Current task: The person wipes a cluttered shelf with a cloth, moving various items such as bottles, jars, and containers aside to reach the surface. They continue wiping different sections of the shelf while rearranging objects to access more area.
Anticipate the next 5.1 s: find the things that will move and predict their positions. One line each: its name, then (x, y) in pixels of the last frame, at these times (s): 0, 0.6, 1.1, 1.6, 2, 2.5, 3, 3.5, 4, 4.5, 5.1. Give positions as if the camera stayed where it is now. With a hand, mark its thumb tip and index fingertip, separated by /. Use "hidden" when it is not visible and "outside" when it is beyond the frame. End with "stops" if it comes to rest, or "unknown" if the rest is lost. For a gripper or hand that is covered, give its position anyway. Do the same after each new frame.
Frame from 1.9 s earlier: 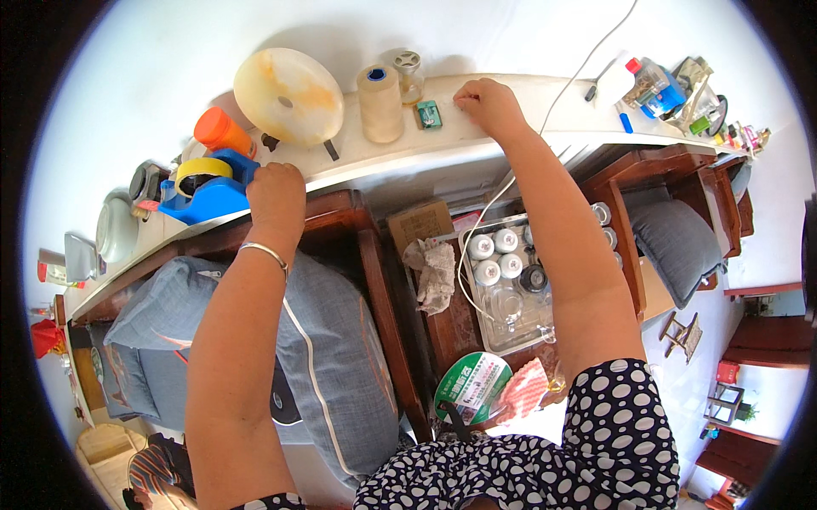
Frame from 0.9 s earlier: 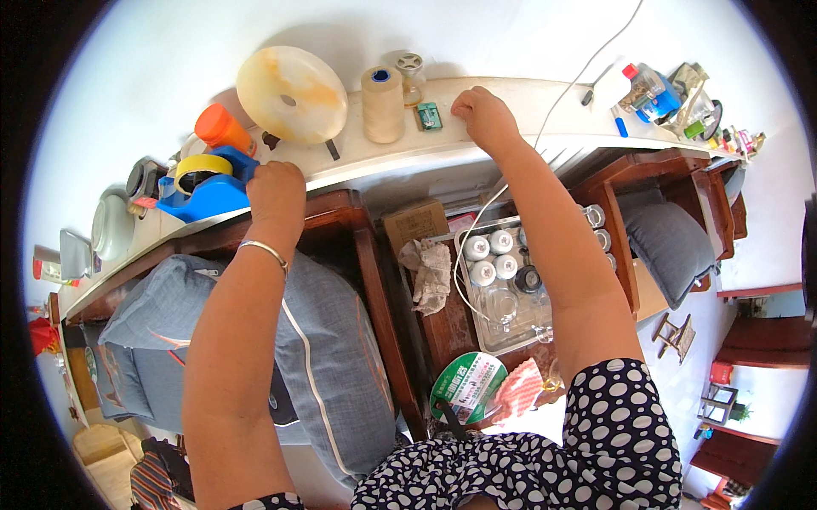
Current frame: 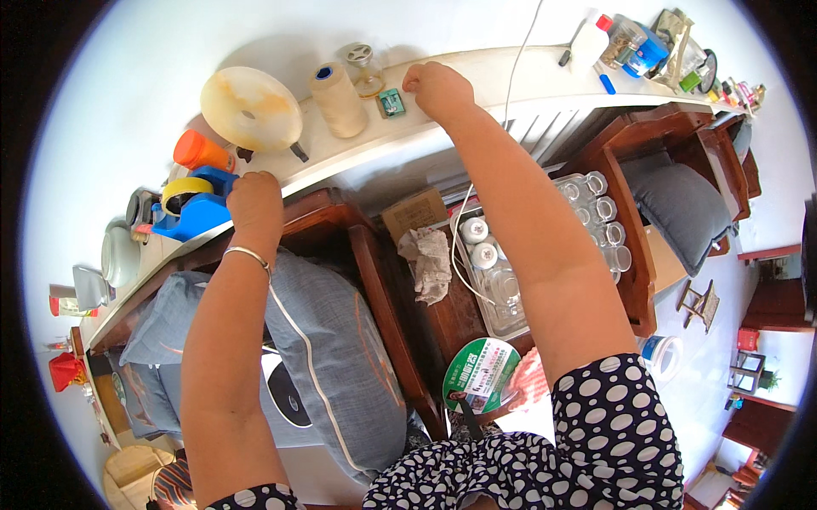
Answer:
small green packet: (391, 103) (391, 103) (391, 103) (391, 103) (391, 103) (391, 103) (415, 95) (574, 121) (627, 99) (618, 78) (618, 78)
right hand: (412, 87)/(408, 89) (413, 91)/(409, 91) (413, 91)/(417, 91) (532, 366)/(537, 366) (541, 462)/(543, 462) (409, 143)/(422, 126) (429, 97)/(429, 87) (580, 129)/(578, 121) (632, 102)/(632, 101) (633, 84)/(634, 78) (357, 92)/(373, 65)

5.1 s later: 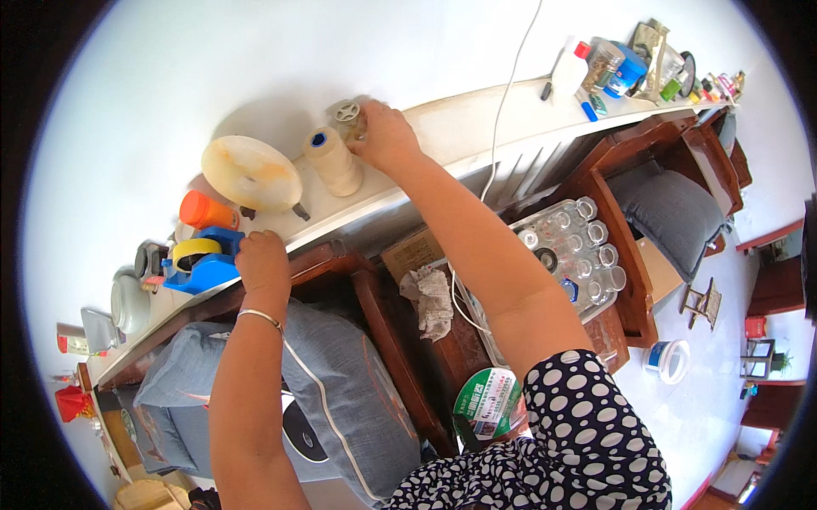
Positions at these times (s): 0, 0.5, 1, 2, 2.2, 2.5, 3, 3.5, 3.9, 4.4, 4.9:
small metal spindle stand: (351, 124) (547, 109) (528, 88) (537, 78) stops
cream thread spool: (332, 162) (332, 162) (332, 162) (337, 150) (421, 158) (570, 88) (557, 96) stops
gray wiping cloth: (429, 300) (429, 300) (429, 300) (429, 300) (429, 300) (429, 300) (429, 300) (423, 296) (413, 280) (441, 117) (344, 184)
right hand: (349, 147)/(363, 118) (515, 130)/(549, 105) (513, 101)/(535, 90) (332, 186)/(348, 143) (396, 191)/(433, 132) (544, 100)/(572, 92) (551, 110)/(578, 102) (431, 325)/(413, 298) (422, 284)/(426, 264) (441, 134)/(457, 97) (363, 197)/(357, 190)

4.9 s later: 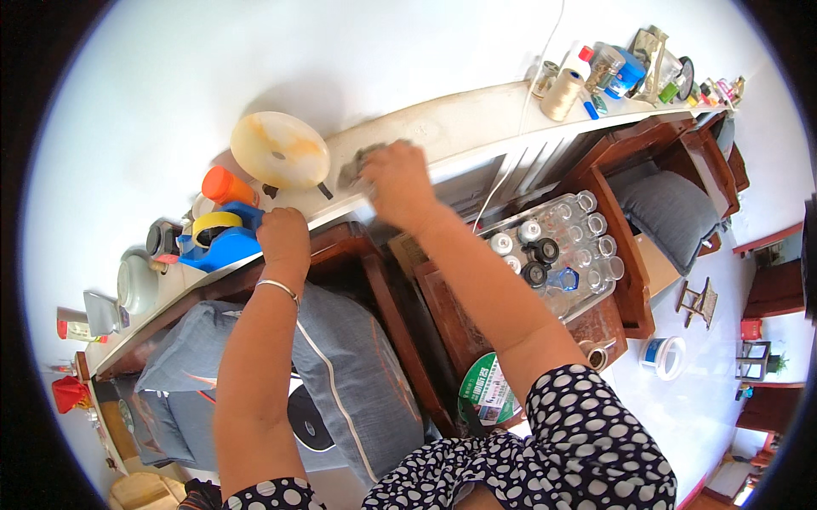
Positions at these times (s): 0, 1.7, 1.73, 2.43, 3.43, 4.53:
gray wiping cloth: (366, 167) (511, 89) (504, 92) (407, 174) (368, 139) (352, 131)
right hand: (384, 180)/(378, 173) (506, 93)/(516, 89) (502, 96)/(514, 93) (425, 187)/(415, 177) (384, 154)/(373, 144) (358, 150)/(351, 147)

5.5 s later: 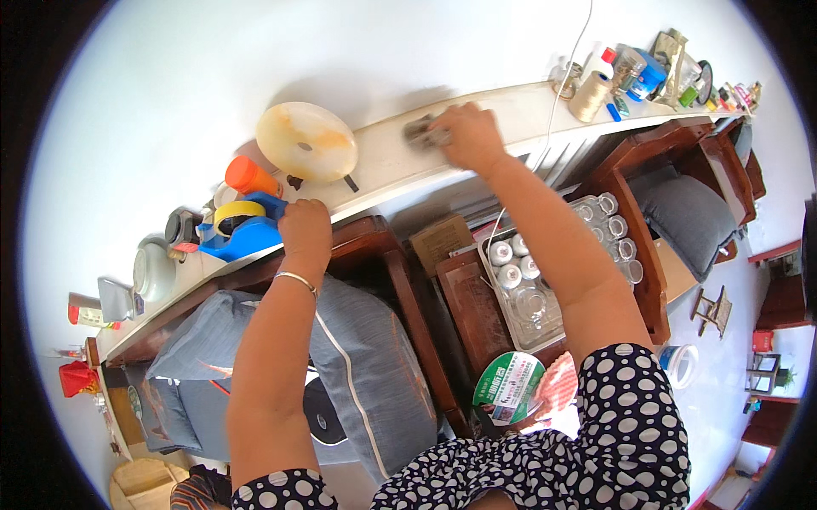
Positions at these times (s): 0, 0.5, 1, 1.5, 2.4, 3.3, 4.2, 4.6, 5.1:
gray wiping cloth: (426, 133) (470, 101) (464, 100) stops
left hand: (314, 215)/(311, 215) (341, 225)/(330, 225) (424, 153)/(434, 144) (414, 142)/(431, 132) (420, 140)/(442, 129) (417, 150)/(440, 138) (418, 143)/(440, 133) (421, 134)/(442, 126) (420, 135)/(441, 129)
right hand: (442, 141)/(437, 133) (485, 111)/(483, 100) (475, 112)/(475, 101) stops

